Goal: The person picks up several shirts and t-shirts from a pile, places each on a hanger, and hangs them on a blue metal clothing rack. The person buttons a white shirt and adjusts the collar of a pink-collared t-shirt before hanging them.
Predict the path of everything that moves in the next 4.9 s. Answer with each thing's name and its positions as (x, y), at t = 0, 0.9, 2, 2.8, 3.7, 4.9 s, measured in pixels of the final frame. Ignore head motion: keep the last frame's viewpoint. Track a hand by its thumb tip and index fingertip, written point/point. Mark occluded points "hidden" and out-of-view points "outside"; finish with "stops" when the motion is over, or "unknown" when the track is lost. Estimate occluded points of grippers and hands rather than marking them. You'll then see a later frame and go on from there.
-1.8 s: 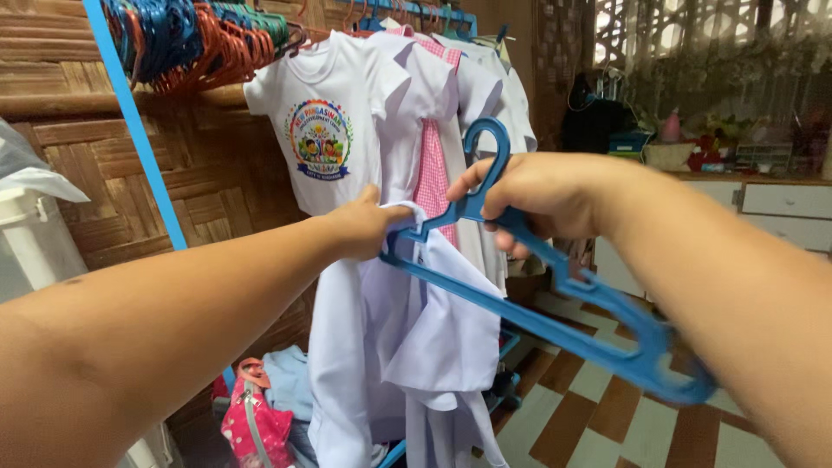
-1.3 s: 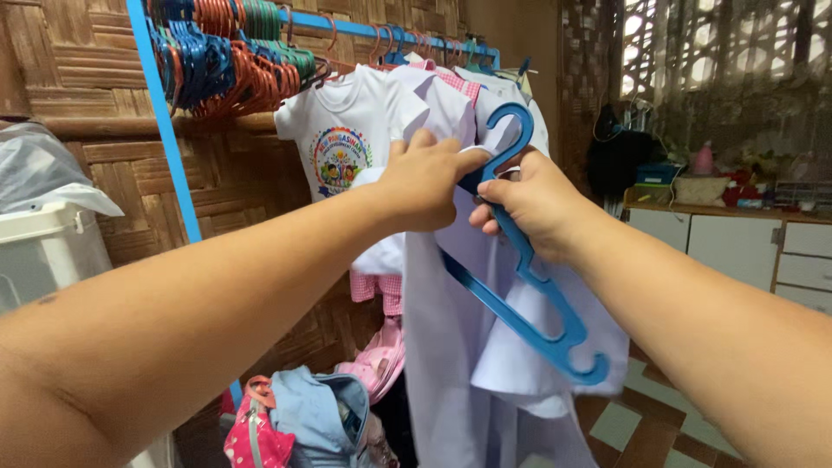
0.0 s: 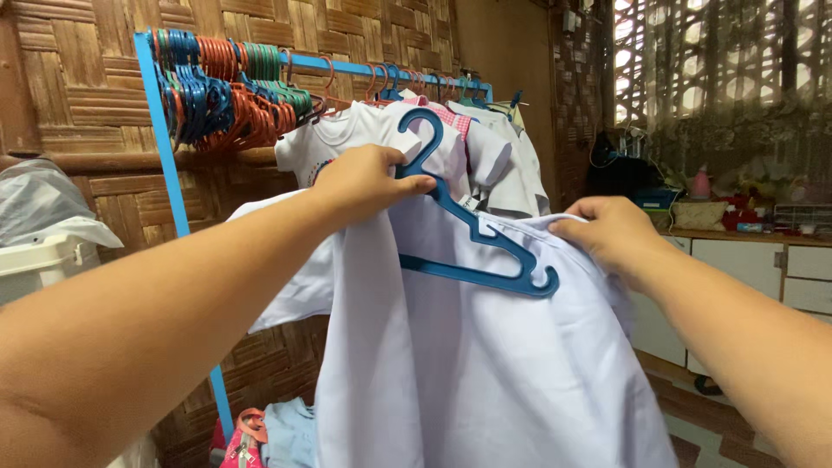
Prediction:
pale lavender-white collared button shirt: (468, 338) (550, 306) (556, 317) (538, 305) (448, 235) (455, 215)
blue plastic hanger: (435, 214) (456, 179) (469, 185) (467, 171) (418, 138) (435, 151)
white t-shirt with colorful print: (331, 143) (331, 143) (331, 143) (331, 143) (365, 132) (344, 216)
left hand: (434, 190)/(403, 167) (453, 165)/(426, 171) (445, 167)/(431, 184) (457, 163)/(426, 170) (349, 108)/(338, 98) (394, 122)/(394, 127)
right hand: (556, 229)/(559, 230) (533, 118)/(521, 132) (590, 158)/(596, 153) (534, 149)/(540, 132) (466, 147)/(471, 138) (461, 151)/(469, 149)

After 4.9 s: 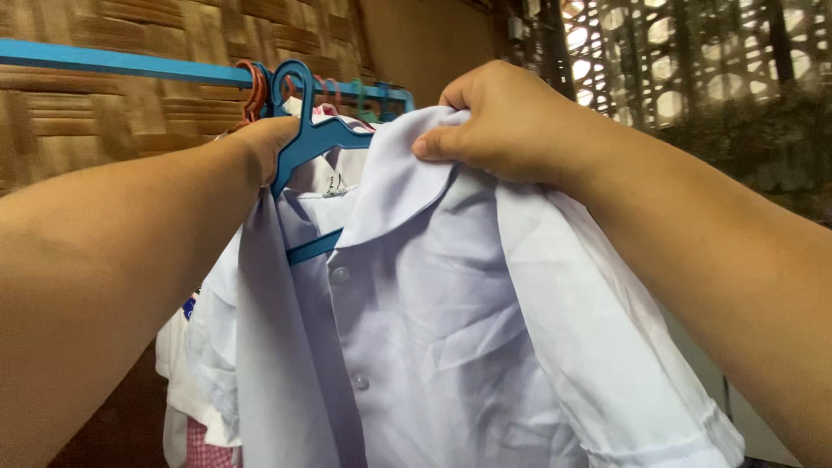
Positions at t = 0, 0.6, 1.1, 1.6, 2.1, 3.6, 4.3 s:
pale lavender-white collared button shirt: (429, 319) (414, 298) (256, 263) (292, 264) (277, 285) (318, 265) (293, 272)
blue plastic hanger: (318, 146) (312, 154) (196, 64) (183, 91) (126, 120) stops
white t-shirt with colorful print: (189, 331) (300, 176) (283, 183) (260, 193) (229, 208) stops
left hand: (311, 132)/(312, 141) (240, 106)/(250, 115) (161, 148)/(118, 113) (181, 216)/(167, 195) (161, 184)/(172, 201) (242, 177)/(237, 172) (166, 158)/(173, 160)
right hand: (422, 153)/(444, 149) (397, 143)/(414, 142) (275, 80)/(298, 66) (280, 107)/(301, 92) (184, 222)/(182, 216) (249, 157)/(253, 154) (208, 169)/(219, 173)

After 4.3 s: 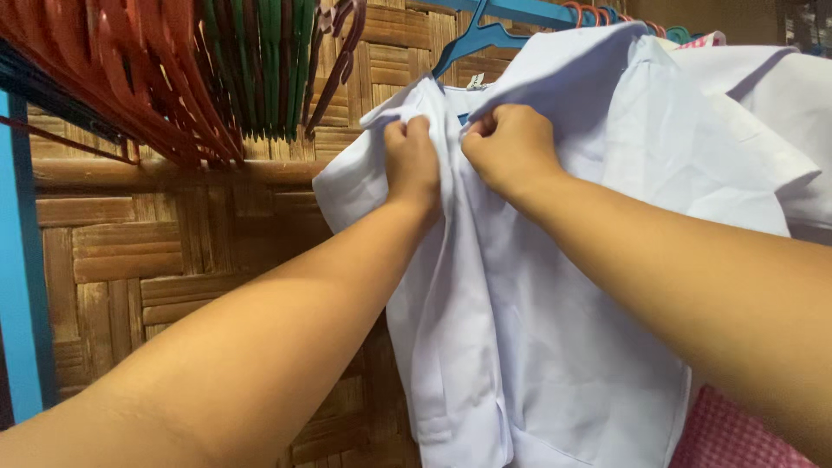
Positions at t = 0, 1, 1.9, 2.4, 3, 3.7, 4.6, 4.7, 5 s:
pale lavender-white collared button shirt: (533, 266) (542, 272) (540, 270) (546, 259) (540, 239) (518, 226) (544, 240) (570, 242) (599, 247)
blue plastic hanger: (481, 42) (481, 42) (481, 42) (481, 42) (490, 35) (489, 39) (530, 47) (529, 40) (545, 6)
left hand: (422, 119)/(422, 123) (455, 124)/(466, 131) (468, 110)/(470, 118) (476, 111)/(480, 121) (425, 76)/(398, 83) (431, 71)/(444, 49) (372, 177)/(345, 151) (394, 176)/(362, 144) (453, 195)/(425, 153)
right hand: (471, 132)/(477, 139) (470, 127)/(471, 130) (467, 105)/(477, 114) (489, 107)/(478, 119) outside (580, 61)/(564, 33) (647, 47)/(634, 28) (646, 39)/(636, 1) (537, 100)/(526, 88)

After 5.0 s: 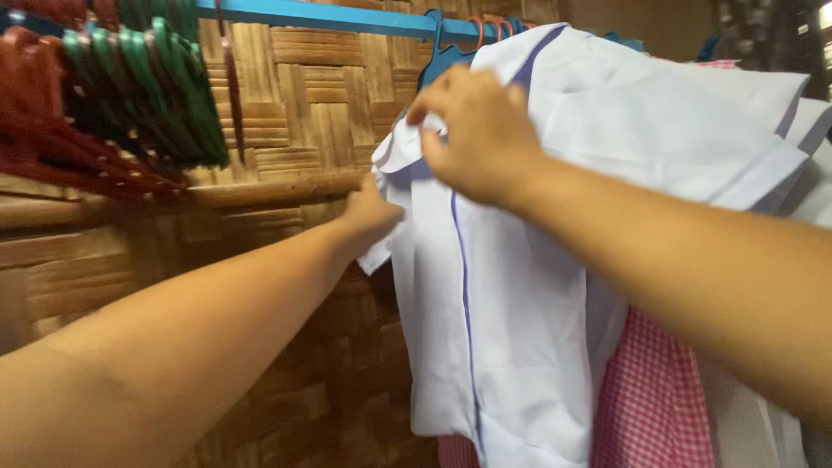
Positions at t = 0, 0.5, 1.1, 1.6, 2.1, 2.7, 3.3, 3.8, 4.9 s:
pale lavender-white collared button shirt: (520, 254) (583, 248) stops
left hand: (400, 214)/(374, 178) (448, 364)/(430, 328) outside unknown
right hand: (432, 138)/(423, 128) (440, 268)/(425, 267) outside unknown

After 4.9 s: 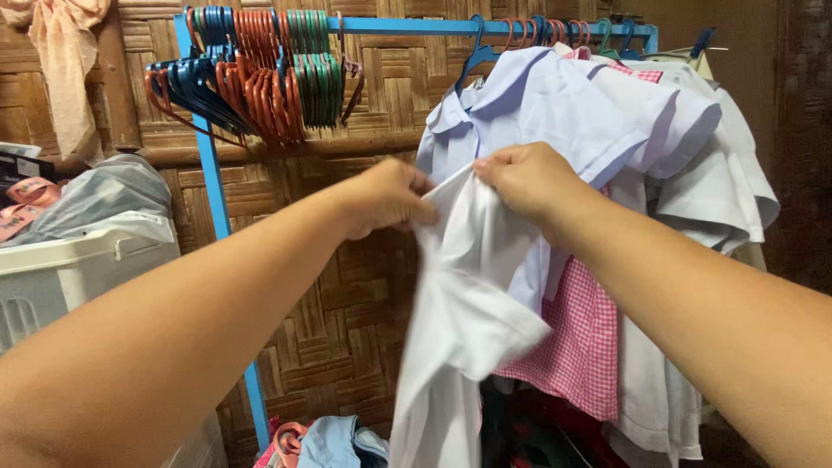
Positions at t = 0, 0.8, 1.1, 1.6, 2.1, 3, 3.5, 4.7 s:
plain white t-shirt: (462, 306) (424, 346) (479, 342) (489, 284) (467, 234) (473, 269) (448, 254) (497, 335)
left hand: (438, 221)/(445, 210) (438, 178)/(449, 197) (469, 186)/(479, 202) (495, 308)/(514, 327) (444, 201)/(438, 176) (402, 214)/(394, 196) (446, 209)/(456, 216) (367, 270)/(370, 266)
right hand: (477, 165)/(473, 179) (435, 291)/(427, 282) (452, 324)/(439, 323) (427, 199)/(418, 190) (438, 165)/(431, 155) (478, 211)/(467, 203) (521, 162)/(483, 173) (563, 150)/(580, 129)

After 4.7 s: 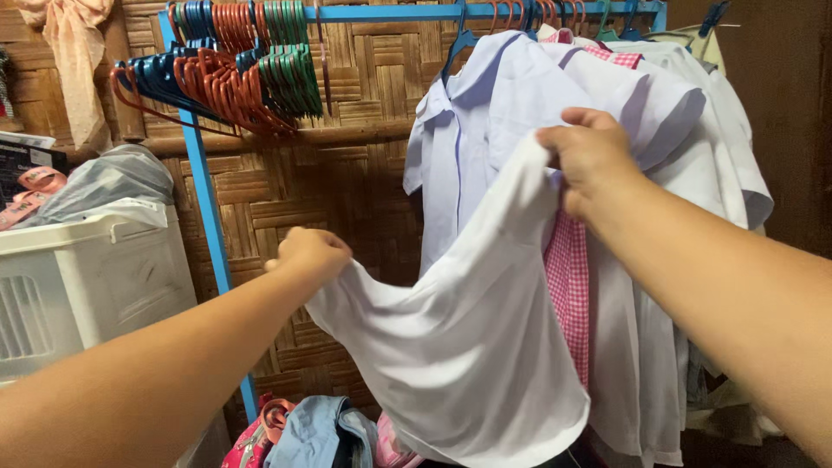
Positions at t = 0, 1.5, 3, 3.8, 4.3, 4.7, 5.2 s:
plain white t-shirt: (468, 331) (484, 245) (379, 248) (435, 270) (446, 303) (463, 295) (522, 282)
dusty pink plastic hanger: (324, 72) (324, 72) (336, 55) (428, 154) (526, 184) (501, 211) (540, 120)
left hand: (342, 260)/(348, 256) (402, 224)/(412, 184) (350, 156)/(359, 138) (432, 135)/(443, 147) (438, 208)/(457, 194) (478, 189)/(493, 173) (453, 230)/(459, 231)
right hand: (541, 137)/(565, 114) (489, 126)/(484, 130) (357, 42)/(351, 64) (455, 144)/(456, 147) (537, 140)/(535, 156) (498, 172)/(501, 171) (548, 77)/(551, 82)

